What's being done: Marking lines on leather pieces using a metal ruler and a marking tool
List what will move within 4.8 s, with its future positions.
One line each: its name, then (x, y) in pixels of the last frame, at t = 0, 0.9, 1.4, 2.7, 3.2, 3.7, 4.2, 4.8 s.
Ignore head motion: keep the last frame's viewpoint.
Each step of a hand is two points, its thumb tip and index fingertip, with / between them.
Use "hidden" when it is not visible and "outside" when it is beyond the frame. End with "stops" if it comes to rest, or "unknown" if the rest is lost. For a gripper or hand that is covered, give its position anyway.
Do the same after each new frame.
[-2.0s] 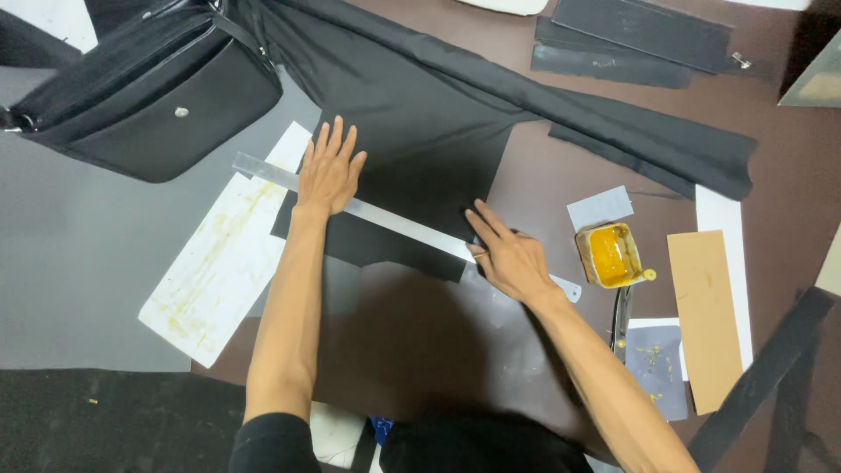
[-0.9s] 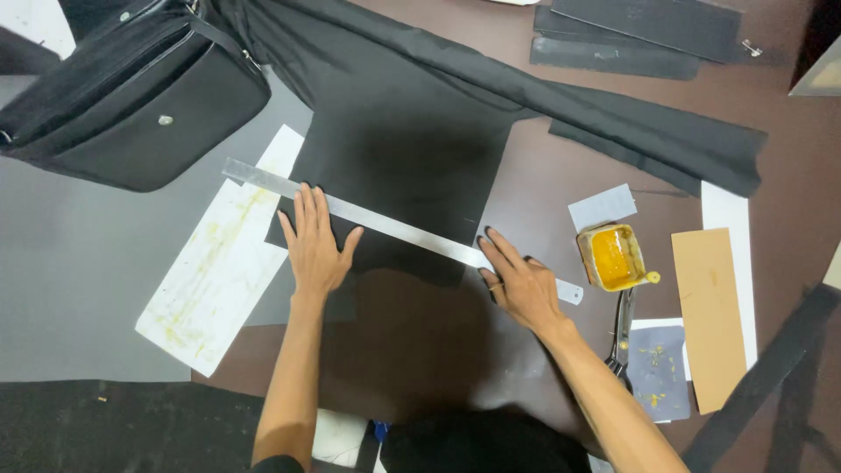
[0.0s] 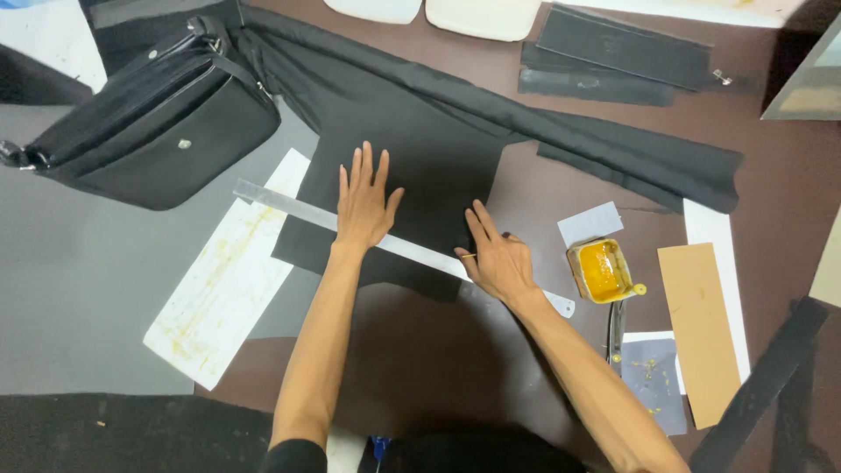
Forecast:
long metal ruler: (405, 248) (384, 244) (385, 247) (379, 269) (381, 275) (381, 273) (382, 271) (392, 273)
thin yellow marking tool: (469, 255) (539, 317) (539, 311) (542, 322) (540, 323) (542, 322) (538, 314) (507, 341)
left hand: (403, 189)/(384, 154) (257, 215)/(224, 199) (256, 236)/(263, 196) (277, 239)/(254, 222) (274, 239)/(252, 221) (257, 241)/(253, 222) (258, 241)/(252, 221) (251, 244)/(247, 223)
right hand: (458, 253)/(469, 213) (528, 316)/(521, 291) (531, 315)/(523, 290) (516, 328)/(519, 309) (515, 331)/(519, 312) (517, 329)/(522, 312) (517, 327)/(521, 308) (512, 327)/(507, 316)

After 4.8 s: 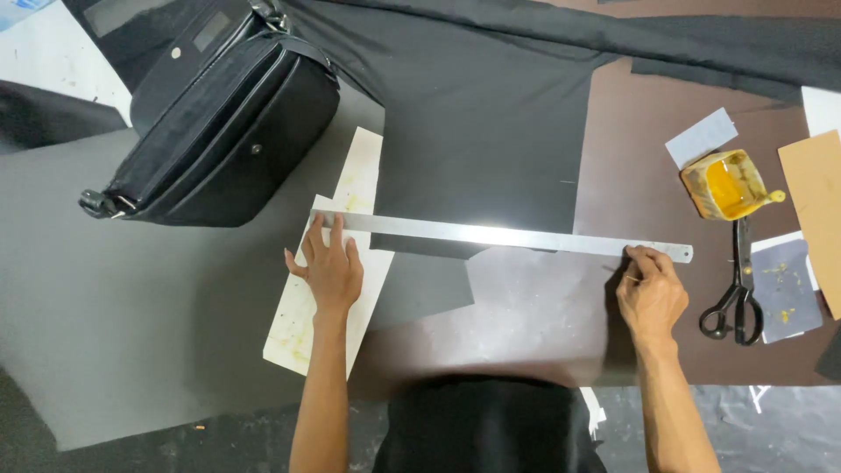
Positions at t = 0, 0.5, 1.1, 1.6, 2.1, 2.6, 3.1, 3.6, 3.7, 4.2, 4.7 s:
thin yellow marking tool: (633, 277) (617, 288) (618, 288) (619, 287) (531, 283) (581, 263) (577, 270) stops
left hand: (350, 240)/(338, 219) (351, 242)/(331, 221) (346, 247)/(332, 226) (331, 233)/(329, 222) (354, 224)/(354, 217) (341, 233)/(347, 222) (343, 239)/(348, 224) stops
right hand: (636, 263)/(627, 253) (626, 273)/(624, 251) (624, 273)/(621, 252) (626, 269)/(624, 253) (534, 286)/(523, 283) (588, 272)/(589, 249) stops

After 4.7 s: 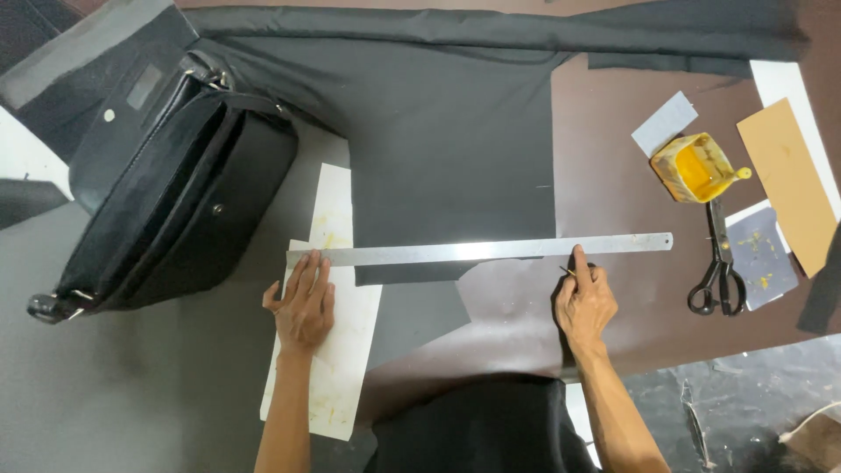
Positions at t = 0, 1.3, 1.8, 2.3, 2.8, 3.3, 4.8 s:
thin yellow marking tool: (568, 271) hidden (366, 270) (400, 266) (496, 264) (487, 265) (531, 262)
left hand: (331, 285)/(329, 262) (393, 247)/(396, 242) (389, 248)/(396, 245) (392, 251)/(396, 245) (400, 251)/(416, 243) (469, 244)/(464, 255) (481, 252)/(521, 244)
right hand: (578, 275)/(575, 250) (410, 280)/(398, 280) (372, 278)/(364, 276) (403, 276)/(402, 275) (511, 276)/(505, 270) (497, 274)/(493, 270) (538, 271)/(534, 271)

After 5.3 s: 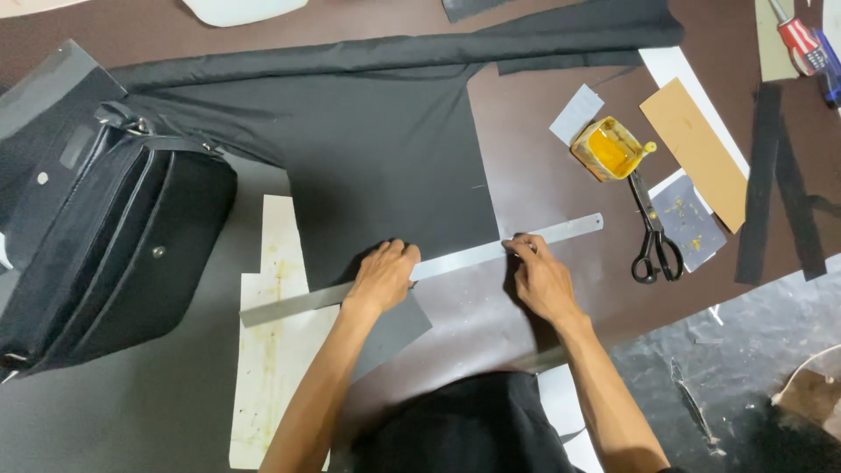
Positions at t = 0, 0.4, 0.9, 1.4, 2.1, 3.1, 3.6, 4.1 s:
long metal ruler: (423, 269) (445, 317) (452, 315) (458, 316) (463, 315) (339, 344) (309, 376) (319, 388)
thin yellow marking tool: (516, 254) (536, 246) (536, 223) (536, 223) (528, 217) (497, 327) (483, 291) (448, 300)
left hand: (404, 285)/(409, 265) (422, 327)/(439, 315) (441, 325)/(445, 316) (471, 320)/(471, 311) (472, 334)/(469, 323) (414, 347)/(398, 325) (321, 390)/(333, 405) (330, 376)/(309, 374)
right hand: (524, 270)/(505, 248) (543, 260)/(527, 244) (627, 261)/(638, 242) (651, 276)/(656, 257) (551, 227)/(542, 212) (495, 337)/(495, 338) (470, 304)/(469, 294) (442, 309)/(447, 299)

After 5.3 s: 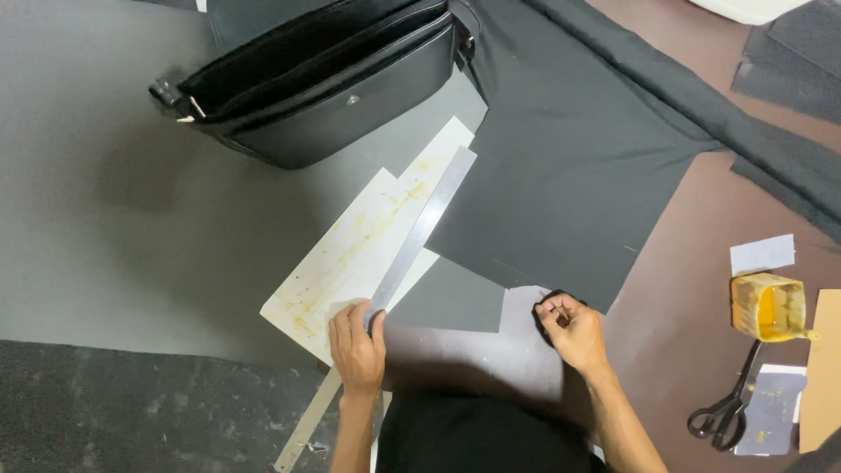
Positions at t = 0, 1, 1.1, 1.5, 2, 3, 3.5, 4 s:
thin yellow marking tool: (557, 313) (526, 273) (503, 253) (471, 227) (471, 224) (467, 226) stops
left hand: (380, 311)/(369, 303) (369, 321)/(356, 314) (371, 323)/(357, 314) (373, 322)/(360, 313) (365, 347)/(343, 337) (355, 357)/(334, 355) stops
right hand: (540, 309)/(545, 319) (515, 270)/(511, 253) (494, 249)/(484, 222) (482, 230)/(455, 192) (482, 229)/(457, 187) (480, 230)/(456, 187) (476, 226)/(449, 188) (477, 225)/(449, 188)

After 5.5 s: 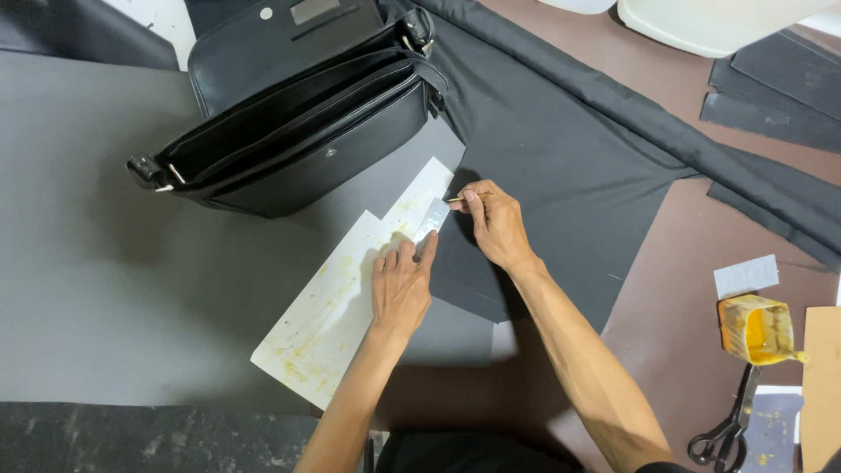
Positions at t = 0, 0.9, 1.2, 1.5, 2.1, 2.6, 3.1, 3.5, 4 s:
long metal ruler: (418, 250) (394, 287) (323, 366) (417, 332) (558, 280) (573, 281) (571, 273) stops
thin yellow marking tool: (467, 197) (491, 274) (470, 357) (532, 343) (642, 318) (662, 321) (668, 337) (725, 351) (739, 366)
square tub of yellow glue: (757, 330) (757, 330) (757, 330) (757, 330) (757, 330) (757, 330) (757, 330) (772, 328) (784, 323)
left hand: (414, 270)/(433, 235) (402, 285)/(390, 269) (316, 327)/(307, 331) unknown
right hand: (469, 190)/(460, 200) (508, 279)/(489, 258) (453, 361)/(448, 330) (455, 457)/(433, 394) (620, 325)/(624, 301) (641, 329)/(652, 303) (656, 327)/(667, 315) (720, 351)/(737, 329) (720, 356)/(735, 354)

